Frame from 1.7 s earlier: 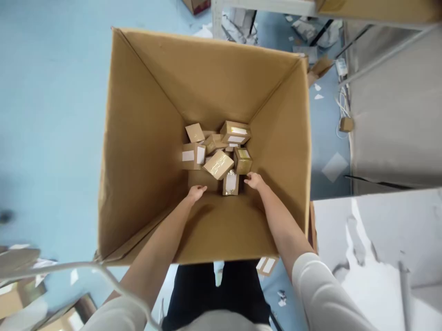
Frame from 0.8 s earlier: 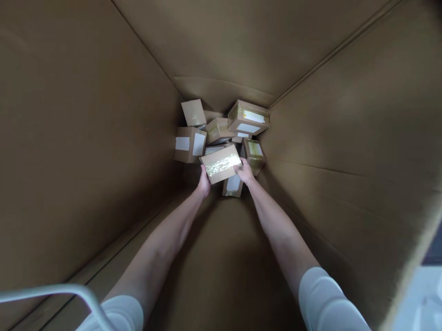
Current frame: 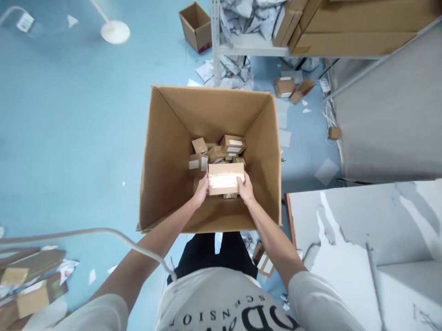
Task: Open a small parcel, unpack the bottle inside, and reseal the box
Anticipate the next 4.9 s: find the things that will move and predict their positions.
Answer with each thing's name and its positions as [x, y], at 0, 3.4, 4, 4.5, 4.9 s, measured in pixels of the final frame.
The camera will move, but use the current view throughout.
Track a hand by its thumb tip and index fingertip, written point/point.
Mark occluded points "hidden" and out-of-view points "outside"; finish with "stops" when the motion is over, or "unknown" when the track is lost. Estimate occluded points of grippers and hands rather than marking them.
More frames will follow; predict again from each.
small taped cardboard parcel: [227, 178] outside outside outside outside
left hand: [208, 176]/[210, 172] [371, 310]/[364, 284] [356, 312]/[359, 285] [354, 301]/[343, 287] [365, 300]/[343, 283]
right hand: [239, 178]/[243, 171] outside outside outside outside

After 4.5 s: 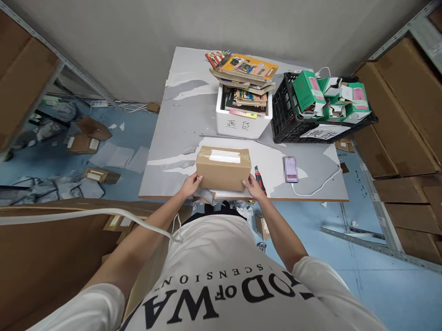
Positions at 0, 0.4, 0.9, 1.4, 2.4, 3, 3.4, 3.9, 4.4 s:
left hand: [204, 178]/[204, 178] [206, 169]/[205, 175] [206, 169]/[205, 173] [204, 189]/[202, 180] [204, 166]/[201, 176] [204, 185]/[205, 180] [200, 175]/[203, 176] [204, 169]/[202, 178] [203, 192]/[203, 183]
right hand: [242, 181]/[243, 172] [248, 171]/[247, 176] [247, 171]/[247, 178] [246, 194]/[248, 183] [249, 171]/[249, 177] [244, 189]/[245, 181] [247, 179]/[248, 180] [247, 175]/[250, 182] [244, 194]/[247, 182]

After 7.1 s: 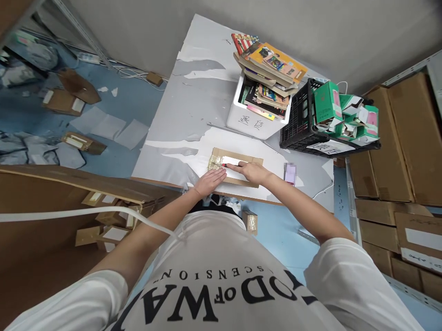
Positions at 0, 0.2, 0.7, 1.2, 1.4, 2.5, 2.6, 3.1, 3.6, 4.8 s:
red and black utility knife: [236, 165] [237, 167] [278, 179] [277, 188] [278, 188] [275, 197] [273, 206] [291, 216] [274, 174] [252, 196]
left hand: [219, 181]/[228, 176] [220, 181]/[228, 176] [221, 181]/[228, 176] [232, 187]/[234, 156] [232, 186]/[233, 156] [233, 185]/[233, 156] [233, 185]/[233, 156] [235, 172]/[233, 154] [217, 157]/[215, 154] [237, 139]/[236, 137]
right hand: [245, 171]/[226, 164] [249, 173]/[232, 167] [293, 186]/[273, 177] [272, 189]/[272, 178] [272, 191]/[272, 180] [272, 204]/[270, 191] [270, 207]/[267, 195] [286, 213]/[282, 211] [270, 173]/[268, 173] [248, 198]/[250, 191]

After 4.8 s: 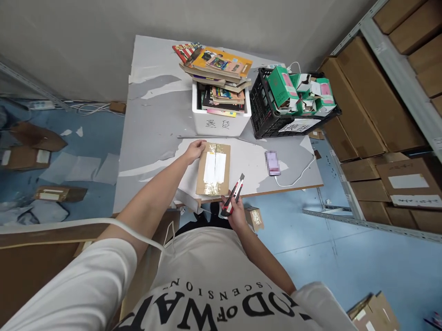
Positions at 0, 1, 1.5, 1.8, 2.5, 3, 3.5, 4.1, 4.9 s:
red and black utility knife: [233, 195] [247, 164] [246, 177] [248, 177] [253, 177] [249, 180] [246, 184] stops
left hand: [206, 144]/[206, 142] [195, 175]/[190, 158] [213, 184]/[207, 157] [214, 183]/[208, 157] [211, 181]/[209, 164] [206, 183]/[210, 178] [206, 184]/[209, 179] [187, 186]/[192, 160] [204, 179]/[198, 173]
right hand: [231, 197]/[234, 190] [245, 166]/[244, 162] [245, 181]/[246, 168] [250, 183]/[247, 169] [253, 184]/[256, 177] [232, 168]/[233, 154] [221, 144]/[226, 143] [220, 181]/[217, 171] [221, 174]/[225, 168]

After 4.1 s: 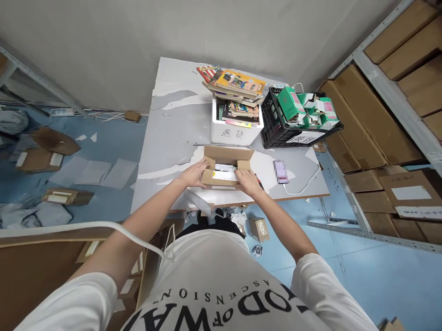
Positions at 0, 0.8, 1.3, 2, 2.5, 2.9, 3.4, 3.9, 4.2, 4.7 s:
left hand: [206, 189]/[212, 164] [223, 182]/[216, 176] [219, 189]/[204, 162] stops
right hand: [236, 185]/[234, 176] [238, 178]/[241, 173] [241, 182]/[253, 169] unknown

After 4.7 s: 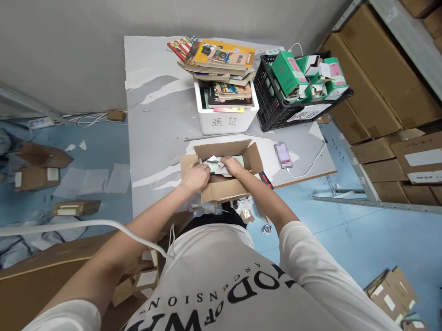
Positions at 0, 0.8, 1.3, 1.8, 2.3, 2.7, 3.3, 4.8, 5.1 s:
small taped cardboard parcel: [222, 170] [223, 169] [223, 169] [223, 169] [223, 164] [224, 167] [213, 153] [213, 143] [213, 143]
crumpled white packing wrap: [216, 166] [225, 157] [142, 178] [165, 182] [172, 183] stops
green and white bottle carton: [233, 163] [233, 163] [233, 163] [233, 163] [228, 164] [229, 165] [249, 145] [235, 175] [233, 176]
left hand: [211, 176]/[209, 172] [207, 167]/[205, 171] [134, 194]/[138, 192] unknown
right hand: [225, 165]/[220, 165] [235, 154]/[232, 152] [153, 170]/[152, 166] [160, 196]/[166, 178] [210, 171]/[205, 169] [211, 171]/[206, 170] [253, 157]/[259, 142] [232, 181]/[230, 178] [226, 185]/[228, 172]

